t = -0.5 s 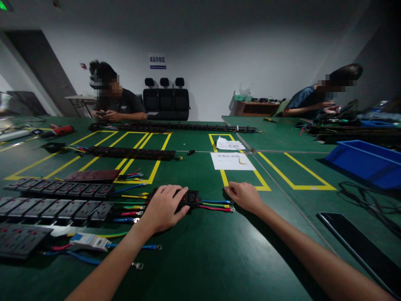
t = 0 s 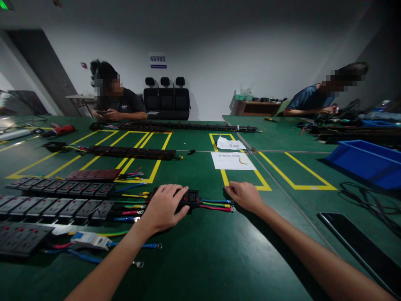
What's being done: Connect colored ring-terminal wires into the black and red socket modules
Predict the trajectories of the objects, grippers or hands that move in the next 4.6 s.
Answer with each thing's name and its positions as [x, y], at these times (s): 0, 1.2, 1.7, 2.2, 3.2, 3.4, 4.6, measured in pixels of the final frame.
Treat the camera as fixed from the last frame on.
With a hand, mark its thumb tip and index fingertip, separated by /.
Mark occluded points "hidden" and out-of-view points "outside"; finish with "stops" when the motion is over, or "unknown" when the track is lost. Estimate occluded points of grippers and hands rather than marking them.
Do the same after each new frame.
left hand: [188, 206]/[188, 189] [184, 206]/[186, 202] [182, 206]/[184, 204] [183, 206]/[184, 205] [183, 205]/[184, 203] [183, 205]/[185, 204] [184, 205]/[198, 199]

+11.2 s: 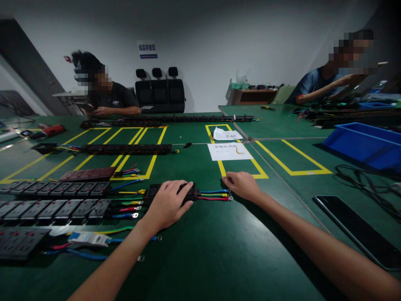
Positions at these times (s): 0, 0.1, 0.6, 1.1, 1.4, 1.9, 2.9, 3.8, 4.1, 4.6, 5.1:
left hand: [192, 201]/[192, 184] [192, 201]/[192, 184] [191, 201]/[192, 184] [188, 200]/[191, 183] [184, 195]/[189, 182] stops
right hand: [224, 178]/[231, 185] [224, 178]/[231, 185] [217, 192]/[231, 193] [219, 182]/[221, 182] [217, 186]/[217, 185] [217, 182]/[216, 183] [214, 187]/[220, 188] [215, 184]/[216, 185] [218, 178]/[216, 180] [216, 188]/[212, 176] [221, 180]/[219, 180]

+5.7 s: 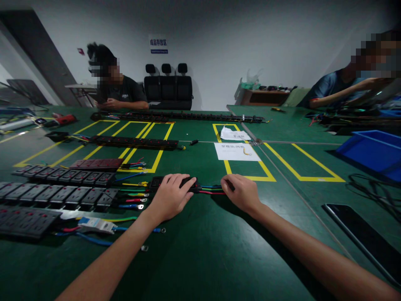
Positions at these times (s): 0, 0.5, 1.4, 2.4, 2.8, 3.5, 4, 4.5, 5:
right hand: [223, 181]/[223, 185] [226, 179]/[225, 183] [219, 180]/[225, 189] [233, 172]/[235, 175] [225, 176]/[228, 182] [220, 180]/[228, 186] [219, 181]/[228, 187] [221, 180]/[225, 187] [223, 180]/[218, 179]

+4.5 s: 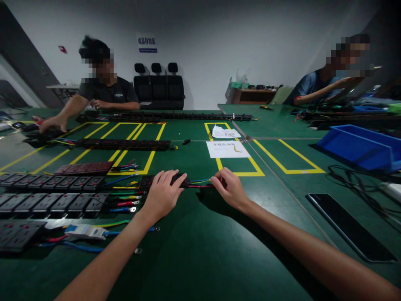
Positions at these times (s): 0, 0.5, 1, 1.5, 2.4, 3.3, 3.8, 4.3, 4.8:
left hand: [181, 188]/[186, 175] [183, 187]/[186, 175] [183, 187]/[187, 175] [183, 188]/[187, 175] [183, 186]/[185, 171] [183, 189]/[189, 175] [187, 194]/[192, 179] [181, 186]/[189, 172] [183, 188]/[189, 174]
right hand: [212, 178]/[217, 184] [215, 178]/[210, 177] [206, 191]/[199, 174] [213, 176]/[208, 176] [218, 169]/[219, 173] [225, 173]/[223, 174] [224, 180]/[222, 176] [228, 161]/[224, 167] [223, 165]/[222, 170]

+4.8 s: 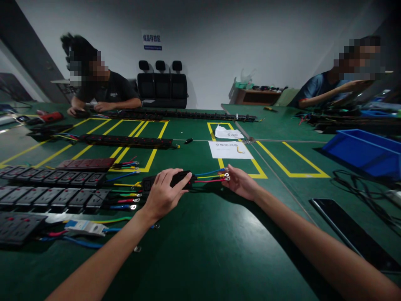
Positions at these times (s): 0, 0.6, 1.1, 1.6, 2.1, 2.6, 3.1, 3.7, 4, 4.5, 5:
black socket module with colored wires: [168, 182] [179, 193] [177, 193] [178, 194] [178, 194] [179, 194] [172, 188] [170, 185] stops
left hand: [183, 187]/[191, 174] [196, 206]/[206, 195] [194, 207]/[204, 194] [197, 209]/[204, 194] [196, 209]/[204, 193] [196, 209]/[204, 193] [189, 198]/[196, 183] [187, 192]/[194, 178] [187, 194]/[195, 180] [187, 193]/[195, 177] [188, 191]/[194, 176]
right hand: [226, 166]/[224, 171] [226, 168]/[222, 174] [225, 182]/[218, 182] [222, 193]/[216, 195] [217, 199]/[225, 204] [214, 191]/[222, 200] [222, 174]/[218, 173] [226, 168]/[221, 173] [229, 167]/[216, 178] [225, 175]/[218, 172] [225, 173]/[221, 172]

